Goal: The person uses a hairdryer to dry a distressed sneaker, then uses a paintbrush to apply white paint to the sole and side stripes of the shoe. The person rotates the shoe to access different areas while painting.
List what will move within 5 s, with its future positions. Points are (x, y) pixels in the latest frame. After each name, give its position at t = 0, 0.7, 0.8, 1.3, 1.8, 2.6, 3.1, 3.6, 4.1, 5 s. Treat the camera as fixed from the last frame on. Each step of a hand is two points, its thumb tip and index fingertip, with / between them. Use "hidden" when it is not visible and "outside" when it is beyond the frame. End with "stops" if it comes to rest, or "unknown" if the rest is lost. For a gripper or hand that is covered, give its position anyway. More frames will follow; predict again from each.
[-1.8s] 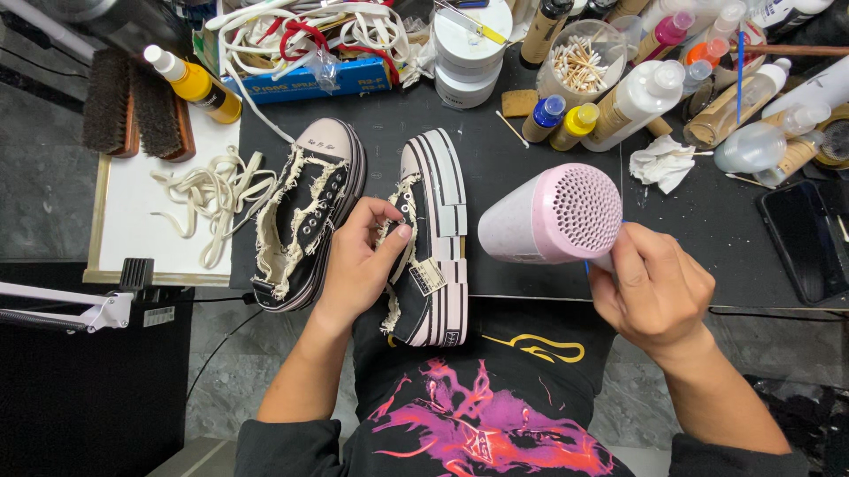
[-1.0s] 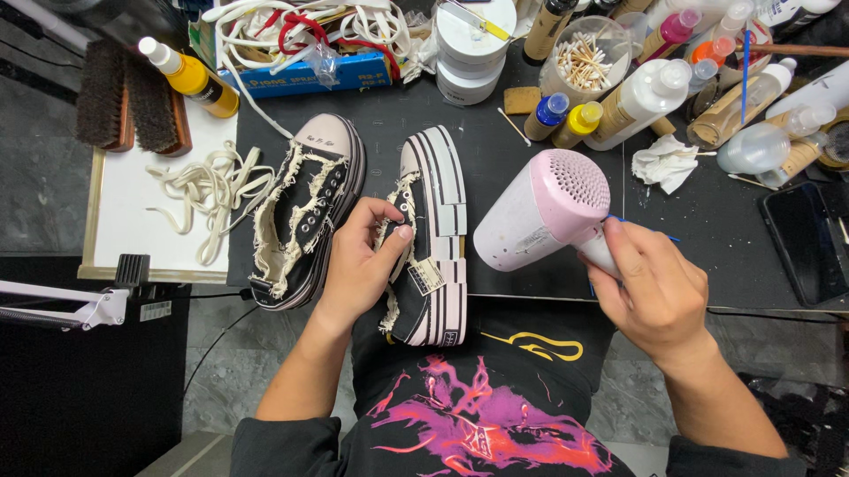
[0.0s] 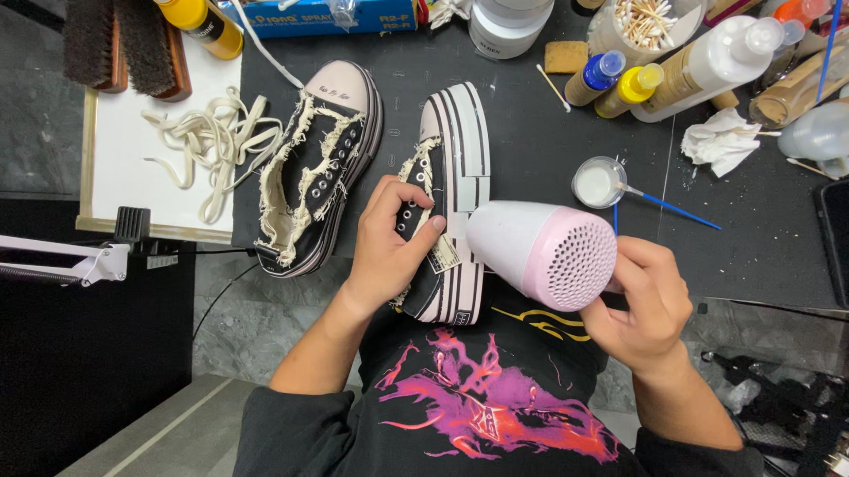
pink and white hairdryer: (548, 254) (542, 267) (545, 260) (543, 251) (543, 256) (550, 240) (555, 244) (576, 230) (646, 234) (685, 264)
frayed black sneaker with partly white-painted striped sole: (444, 207) (440, 205) (440, 206) (444, 204) (448, 205) (453, 206) (452, 209) (452, 205) (460, 205) (461, 227)
left hand: (440, 221)/(423, 205) (430, 226)/(411, 216) (431, 226)/(412, 216) (436, 227)/(417, 216) (440, 228)/(421, 217) (445, 228)/(432, 214) (454, 228)/(434, 211) (436, 155)/(422, 140) (454, 211)/(427, 209) (434, 251)/(399, 250)
right hand: (582, 271)/(603, 246) (572, 274)/(594, 257) (574, 274)/(598, 254) (574, 269)/(594, 246) (577, 268)/(595, 248) (585, 262)/(606, 242) (585, 266)/(607, 244) (602, 259)/(627, 235) (629, 248)/(667, 234) (655, 258)/(702, 233)

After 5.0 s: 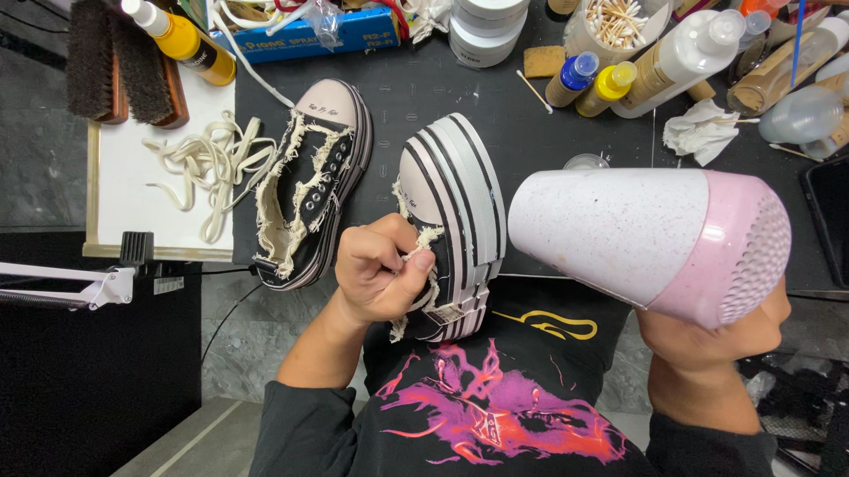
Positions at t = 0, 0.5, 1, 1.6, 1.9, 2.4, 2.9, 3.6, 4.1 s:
pink and white hairdryer: (663, 245) (687, 169) (637, 90) (662, 94) (600, 261) (594, 295) (593, 286) (793, 221) (788, 232)
frayed black sneaker with partly white-painted striped sole: (451, 228) (461, 241) (472, 249) (462, 239) (441, 226) (446, 232) (450, 236) (458, 225) (455, 215)
left hand: (427, 253)/(393, 253) (461, 274)/(429, 290) (460, 294)/(423, 314) (443, 254)/(406, 256) (412, 202)/(377, 202) (412, 186)/(381, 186) (420, 184)/(392, 184) (420, 173)/(398, 174) (415, 180)/(392, 174)
right hand: (635, 242)/(675, 214) (650, 225)/(697, 192) (650, 175)/(707, 119) (640, 174)/(686, 142) (611, 232)/(643, 214) (591, 265)/(614, 246) (571, 287)/(593, 261) (762, 253)/(813, 246) (659, 227)/(674, 201)

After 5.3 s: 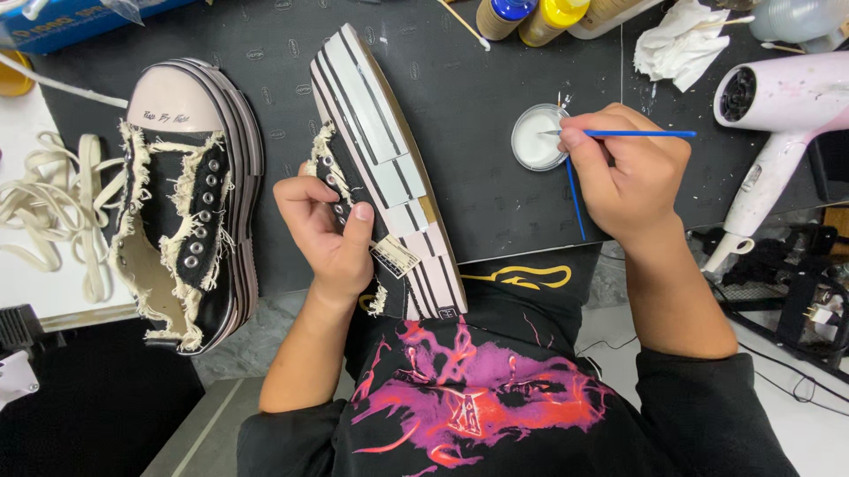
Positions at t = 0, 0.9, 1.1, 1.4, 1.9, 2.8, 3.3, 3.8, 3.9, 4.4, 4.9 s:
blue flat-tipped paintbrush: (620, 134) (682, 109) (691, 116) (625, 210) (556, 244) (515, 290) (508, 283) (503, 292) (503, 297) (516, 311) (527, 314)
left hand: (366, 204)/(329, 195) (389, 225)/(346, 201) (391, 225)/(353, 203) (391, 224)/(358, 203) (394, 225)/(360, 206) (398, 225)/(361, 208) (400, 226)/(363, 209) (404, 227)/(362, 213) (403, 229)/(360, 218) stops
right hand: (567, 124)/(567, 124) (608, 95)/(599, 108) (623, 100)/(619, 112) (579, 194)/(582, 193) (503, 233)/(505, 221) (460, 260)/(464, 251) (455, 249)/(458, 242) (455, 255)/(456, 246) (458, 256)/(459, 251) (465, 263)/(465, 258) (465, 266)/(474, 263)

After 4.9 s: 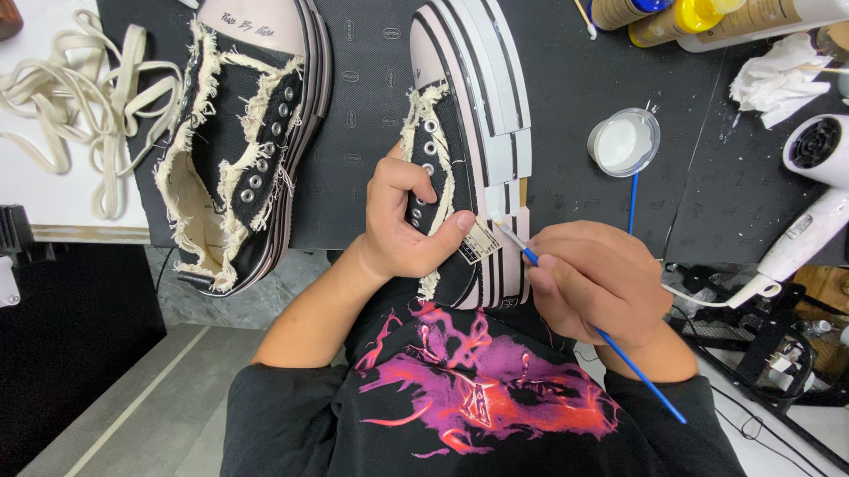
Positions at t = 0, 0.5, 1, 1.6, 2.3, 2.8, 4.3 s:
frayed black sneaker with partly white-painted striped sole: (468, 159) (469, 160) (468, 159) (467, 161) (464, 175) (489, 226) (482, 232)
blue flat-tipped paintbrush: (589, 322) (598, 317) (610, 310) (608, 314) (677, 294) (675, 302) (635, 309)
left hand: (466, 211)/(425, 189) (465, 210)/(423, 191) (466, 212)/(424, 192) (465, 214)/(423, 194) (459, 228)/(417, 226) (510, 274)/(488, 284) (507, 283)/(478, 298)
right hand: (535, 259)/(548, 259) (533, 252)/(547, 252) (543, 246)/(554, 250) (549, 244)/(556, 249) (654, 276)/(649, 259) (620, 264)/(623, 258) (570, 278)/(582, 265)

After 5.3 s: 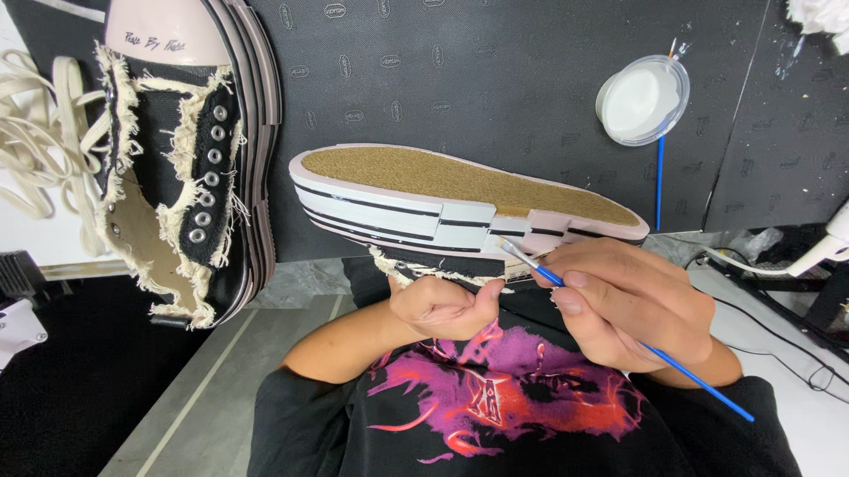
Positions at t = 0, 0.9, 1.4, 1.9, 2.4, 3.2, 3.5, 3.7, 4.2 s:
frayed black sneaker with partly white-painted striped sole: (466, 223) (465, 223) (464, 223) (466, 220) (466, 221) (491, 206) (507, 198) (500, 201) (517, 227)
blue flat-tipped paintbrush: (625, 329) (646, 337) (636, 334) (657, 340) (669, 336) (720, 307) (711, 300) (754, 327) (749, 266)
left hand: (498, 280)/(464, 305) (496, 284)/(465, 309) (498, 280)/(464, 298) (498, 278)/(465, 299) (497, 278)/(465, 297) (529, 278)/(498, 283) (520, 328)/(523, 300) (505, 336)/(507, 287) (513, 393)/(543, 315)
right hand: (556, 283)/(573, 270) (577, 281)/(592, 278) (568, 290)/(579, 279) (584, 286)/(594, 282) (591, 277)/(594, 273) (698, 290)/(703, 271) (687, 291)/(686, 267) (756, 339)/(752, 290) (743, 253)/(727, 230)

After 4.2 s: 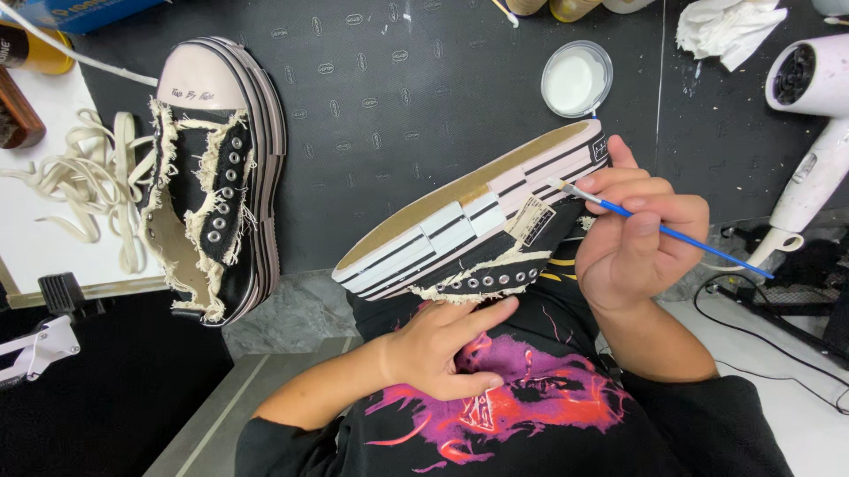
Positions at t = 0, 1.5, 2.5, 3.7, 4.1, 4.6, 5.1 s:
frayed black sneaker with partly white-painted striped sole: (480, 223) (456, 208) (443, 219) (438, 212) stops
blue flat-tipped paintbrush: (659, 228) (595, 85) (588, 230) (568, 278) (570, 283) (571, 290) (571, 290)
left hand: (497, 383)/(514, 302) (384, 198)/(429, 176) (391, 189)/(397, 91) (416, 202)/(404, 114) (419, 204)/(405, 115) stops
right hand: (648, 215)/(641, 204) (569, 52)/(556, 64) (549, 233)/(546, 228) (523, 281)/(527, 259) (520, 278)/(529, 260) (517, 284)/(526, 262) (512, 279)/(521, 261)

